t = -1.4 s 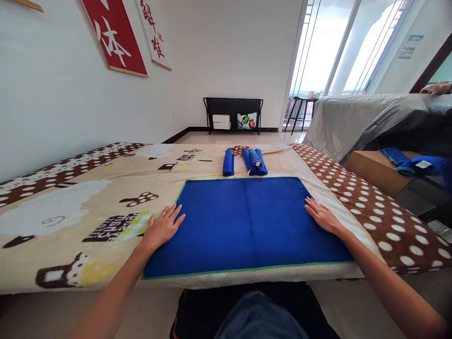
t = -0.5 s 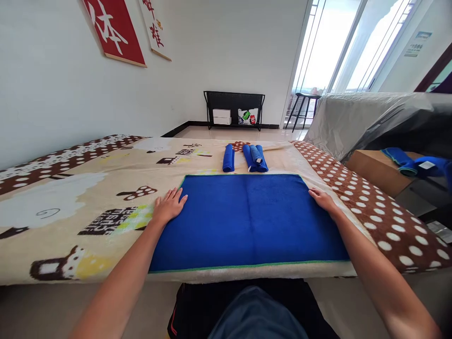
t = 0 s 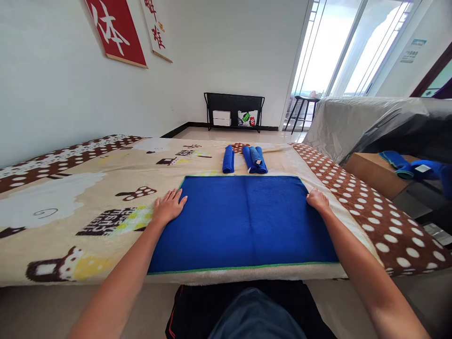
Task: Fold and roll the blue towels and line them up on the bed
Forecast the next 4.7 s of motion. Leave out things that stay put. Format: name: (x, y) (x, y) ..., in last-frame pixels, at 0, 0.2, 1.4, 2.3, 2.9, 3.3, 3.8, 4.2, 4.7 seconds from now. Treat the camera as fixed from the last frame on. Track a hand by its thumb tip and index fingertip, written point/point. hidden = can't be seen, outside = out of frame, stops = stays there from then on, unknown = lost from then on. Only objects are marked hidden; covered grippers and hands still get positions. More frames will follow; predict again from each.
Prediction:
right hand: (305, 194)/(312, 193) (308, 193)/(312, 192) (259, 189)/(261, 183) (248, 182)/(247, 178) (269, 180)/(273, 175) (263, 187)/(264, 182) (299, 194)/(299, 189) (308, 215)/(309, 205) (346, 238)/(342, 230)

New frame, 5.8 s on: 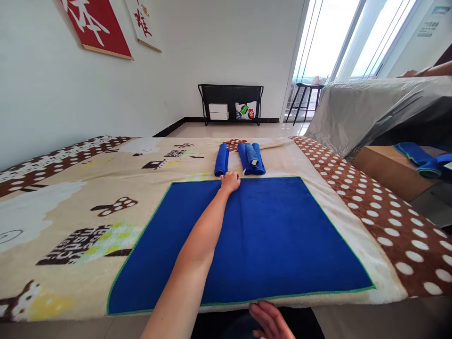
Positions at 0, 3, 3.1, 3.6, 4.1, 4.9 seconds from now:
blue towel with green trim: (240, 235) (233, 215) (234, 226) (232, 231) stops

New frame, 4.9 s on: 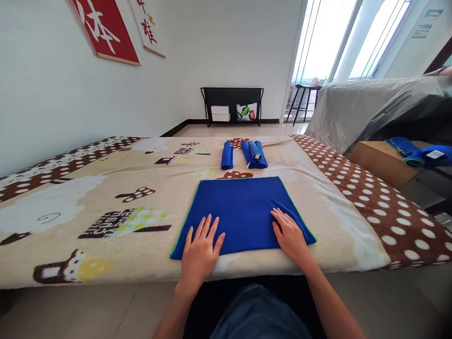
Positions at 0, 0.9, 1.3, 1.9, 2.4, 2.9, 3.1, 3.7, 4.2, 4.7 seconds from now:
left hand: (222, 236)/(220, 219) (244, 232)/(239, 215) (217, 227)/(215, 212) (203, 205)/(204, 195) (222, 186)/(220, 179) (227, 185)/(226, 176) (238, 190)/(237, 182) (228, 206)/(232, 193) (212, 251)/(216, 230) (173, 261)/(183, 250)
right hand: (274, 224)/(269, 212) (268, 224)/(262, 210) (268, 218)/(262, 205) (281, 198)/(280, 191) (252, 184)/(252, 179) (252, 182)/(253, 177) (241, 187)/(241, 183) (250, 204)/(248, 194) (285, 239)/(276, 225) (315, 245)/(306, 236)

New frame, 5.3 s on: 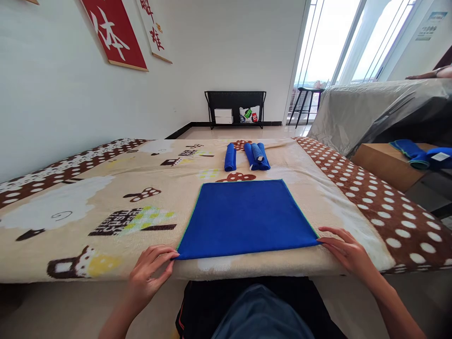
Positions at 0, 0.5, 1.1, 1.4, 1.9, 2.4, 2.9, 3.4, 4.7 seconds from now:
left hand: (171, 262)/(179, 257) (174, 257)/(177, 253) (181, 246)/(182, 243) (180, 247)/(186, 247) (196, 245)/(187, 248) (200, 255)/(208, 241) (231, 268)/(235, 244) (245, 268)/(252, 246) (174, 248)/(179, 250)
right hand: (327, 245)/(318, 242) (322, 243)/(321, 243) (315, 235)/(316, 237) (315, 237)/(313, 231) (300, 237)/(308, 234) (290, 251)/(286, 233) (267, 265)/(277, 238) (248, 278)/(247, 246) (320, 236)/(317, 239)

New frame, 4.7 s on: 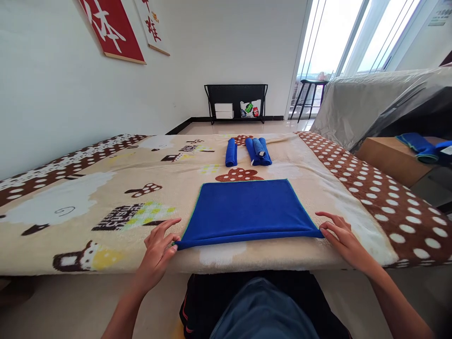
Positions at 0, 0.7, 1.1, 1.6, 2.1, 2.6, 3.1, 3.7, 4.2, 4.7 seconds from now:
blue towel with green trim: (246, 213) (247, 212) (247, 211) (247, 210) (248, 210) (247, 211) (248, 209) (247, 205) stops
left hand: (176, 243)/(180, 245) (239, 248)/(252, 235) (210, 249)/(215, 234) (214, 243)/(219, 227) (248, 244)/(257, 227) (186, 241)/(192, 226) (190, 238)/(197, 230) (238, 226)/(247, 217) (211, 223)/(214, 212) (217, 221)/(218, 209)
right hand: (322, 231)/(319, 234) (271, 248)/(257, 235) (298, 240)/(293, 227) (292, 236)/(287, 222) (261, 241)/(255, 229) (308, 233)/(303, 219) (310, 229)/(303, 221) (263, 225)/(252, 217) (289, 216)/(288, 207) (284, 214)/(283, 205)

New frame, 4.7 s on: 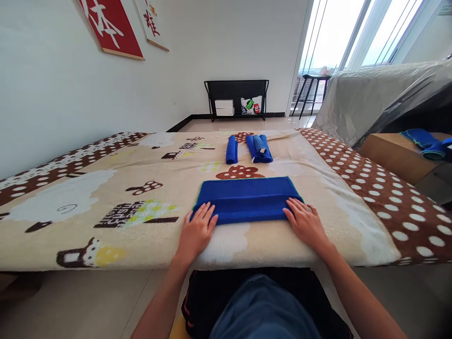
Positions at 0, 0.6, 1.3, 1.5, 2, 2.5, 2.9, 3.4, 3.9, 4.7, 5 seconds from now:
blue towel with green trim: (248, 201) (248, 201) (247, 201) (247, 211) (246, 208) (247, 208) (246, 208) (245, 209) (247, 214) stops
left hand: (217, 218)/(218, 206) (200, 229)/(211, 218) (200, 219)/(207, 218) (197, 226)/(203, 226) (241, 228)/(244, 216) (231, 223)/(235, 212) (215, 220)/(215, 210) (192, 239)/(205, 223) (193, 228)/(203, 225) (195, 222)/(198, 215) (238, 223)/(242, 212)
right hand: (285, 212)/(284, 202) (303, 219)/(294, 211) (302, 213)/(292, 206) (304, 219)/(295, 214) (260, 228)/(256, 213) (267, 218)/(264, 211) (281, 211)/(278, 205) (304, 224)/(295, 213) (303, 218)/(297, 218) (293, 215)/(292, 206) (261, 219)/(257, 211)

